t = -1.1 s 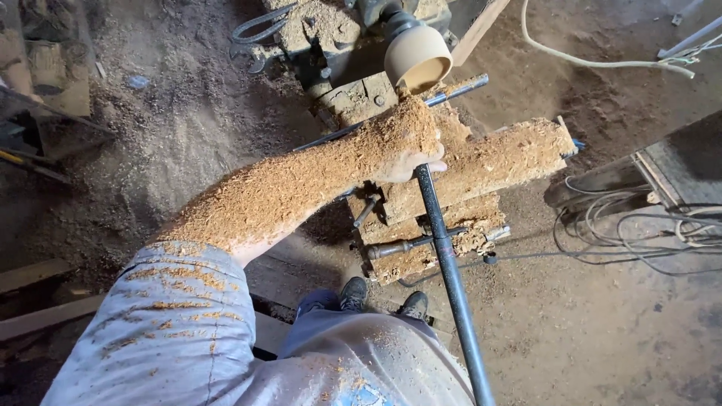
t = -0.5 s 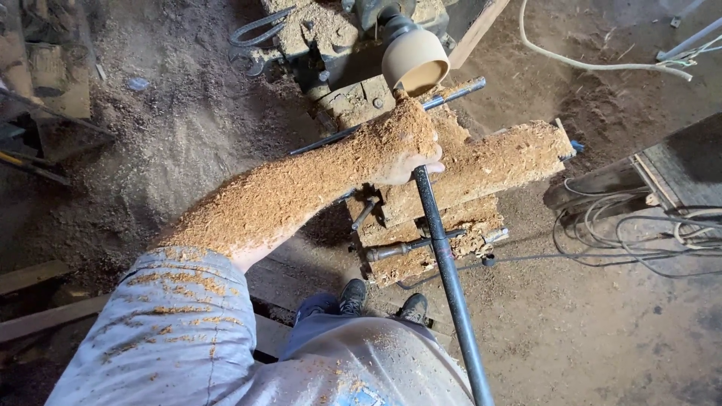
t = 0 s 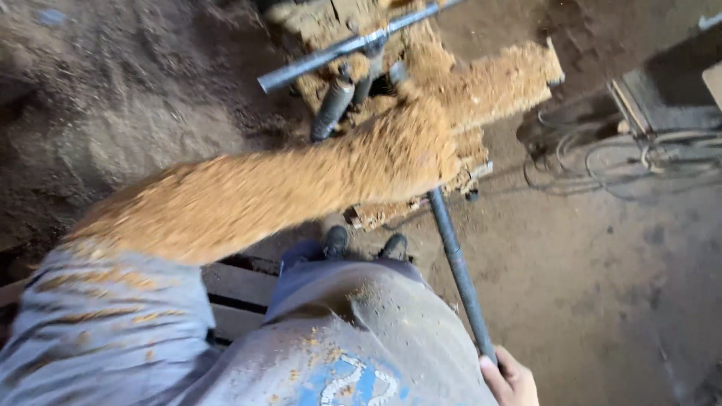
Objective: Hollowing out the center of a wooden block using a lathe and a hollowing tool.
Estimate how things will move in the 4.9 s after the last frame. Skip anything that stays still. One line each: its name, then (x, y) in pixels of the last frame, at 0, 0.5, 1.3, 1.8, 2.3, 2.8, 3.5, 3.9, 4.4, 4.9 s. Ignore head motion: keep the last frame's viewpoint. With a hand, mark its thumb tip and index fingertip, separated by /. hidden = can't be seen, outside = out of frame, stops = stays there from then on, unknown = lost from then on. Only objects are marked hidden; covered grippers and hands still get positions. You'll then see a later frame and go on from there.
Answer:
long dark metal hollowing tool: (448, 237) (375, 241) (395, 176) (414, 162) stops
flat steel scraper chisel: hidden hidden hidden hidden (282, 105) (195, 171) (543, 65) (500, 95) (461, 54) (455, 54)
left hand: (433, 139)/(413, 150) (326, 252)/(299, 249) (331, 188)/(318, 184) (295, 77)/(283, 85) (272, 108)/(272, 102) (193, 250)/(203, 242) (488, 162)/(520, 138) (501, 45)/(503, 64) (465, 14)/(460, 12) (457, 14)/(453, 11)
right hand: (483, 361)/(477, 361) (495, 255)/(501, 235) (500, 259)/(489, 243) unknown

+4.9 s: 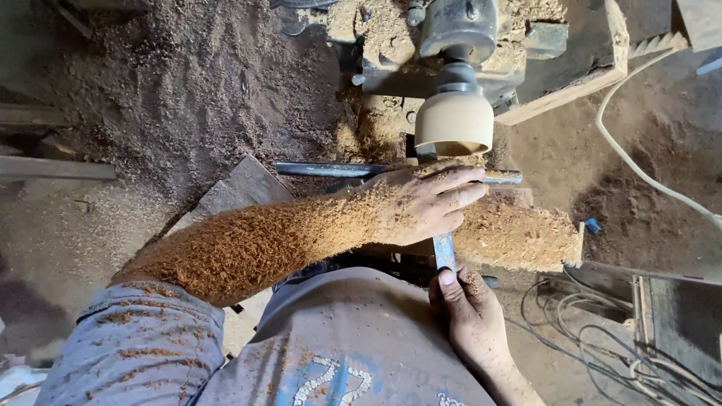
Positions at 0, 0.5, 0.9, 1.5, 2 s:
flat steel scraper chisel: (443, 246) (446, 243) (486, 243) (495, 241) (495, 244)
left hand: (459, 219)/(460, 210) (462, 217)/(459, 206) (489, 211)/(502, 195) (489, 207)/(526, 191) (484, 207)/(537, 190)
right hand: (445, 272)/(439, 293) (450, 269)/(441, 293) (490, 279)/(493, 248) (501, 272)/(505, 239) (498, 273)/(502, 239)

